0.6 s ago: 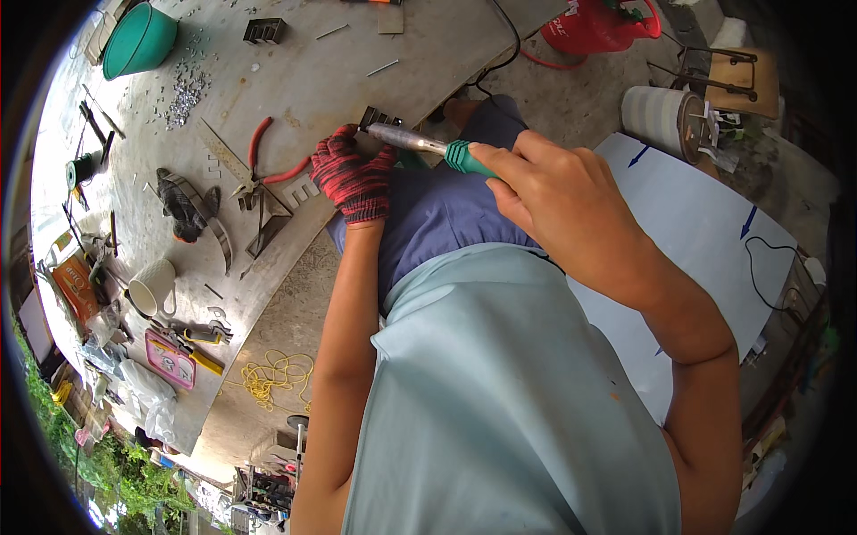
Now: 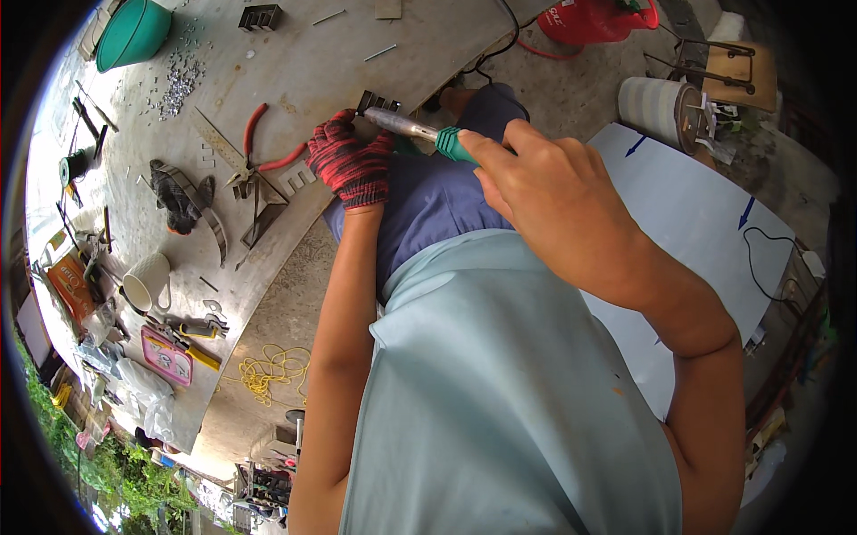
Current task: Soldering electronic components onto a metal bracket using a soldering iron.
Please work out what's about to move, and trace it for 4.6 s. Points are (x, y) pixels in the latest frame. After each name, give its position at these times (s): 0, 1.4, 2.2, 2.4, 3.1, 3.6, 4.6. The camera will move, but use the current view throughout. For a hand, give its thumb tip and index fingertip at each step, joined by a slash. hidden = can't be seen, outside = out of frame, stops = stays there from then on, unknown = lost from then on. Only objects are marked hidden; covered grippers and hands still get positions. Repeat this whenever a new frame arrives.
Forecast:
green-handled soldering iron: (450, 142) (449, 137) (436, 151) (432, 152) (479, 145) (580, 2) outside
dark slotted metal bracket: (378, 106) (377, 105) (378, 104) (379, 105) (372, 110) (369, 112) (374, 127)
left hand: (382, 133)/(350, 115) (387, 130)/(351, 115) (385, 133)/(351, 115) (387, 133)/(351, 114) (389, 133)/(348, 116) (384, 142)/(338, 119) (389, 154)/(343, 128)
right hand: (504, 178)/(489, 147) (495, 165)/(480, 134) (491, 180)/(468, 141) (497, 185)/(462, 143) (544, 182)/(519, 139) (602, 49)/(602, 21) outside

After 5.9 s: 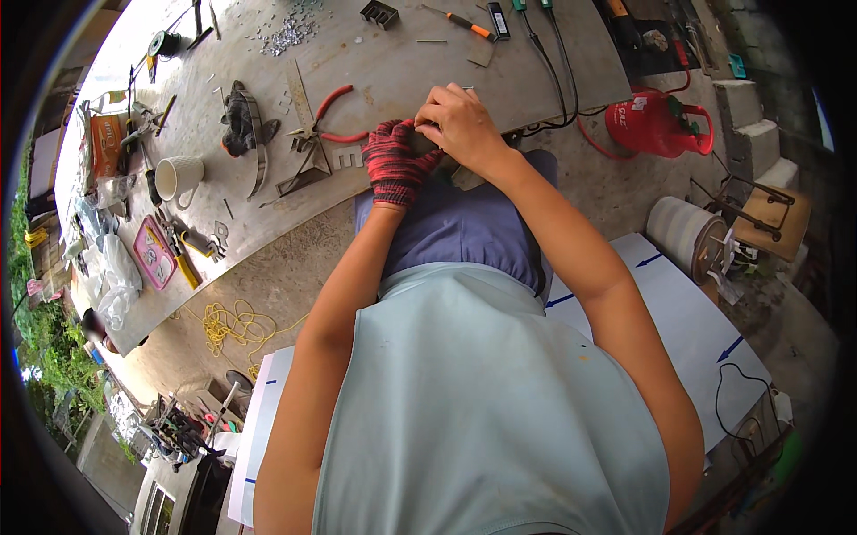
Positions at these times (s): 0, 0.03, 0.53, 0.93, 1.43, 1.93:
small metal pin: hidden hidden (448, 138) (445, 138) (446, 140) (485, 131)
right hand: (421, 127)/(423, 120) (422, 126)/(424, 120) (460, 135)/(463, 130) (446, 147)/(449, 137) (456, 135)/(460, 130) (485, 135)/(488, 127)

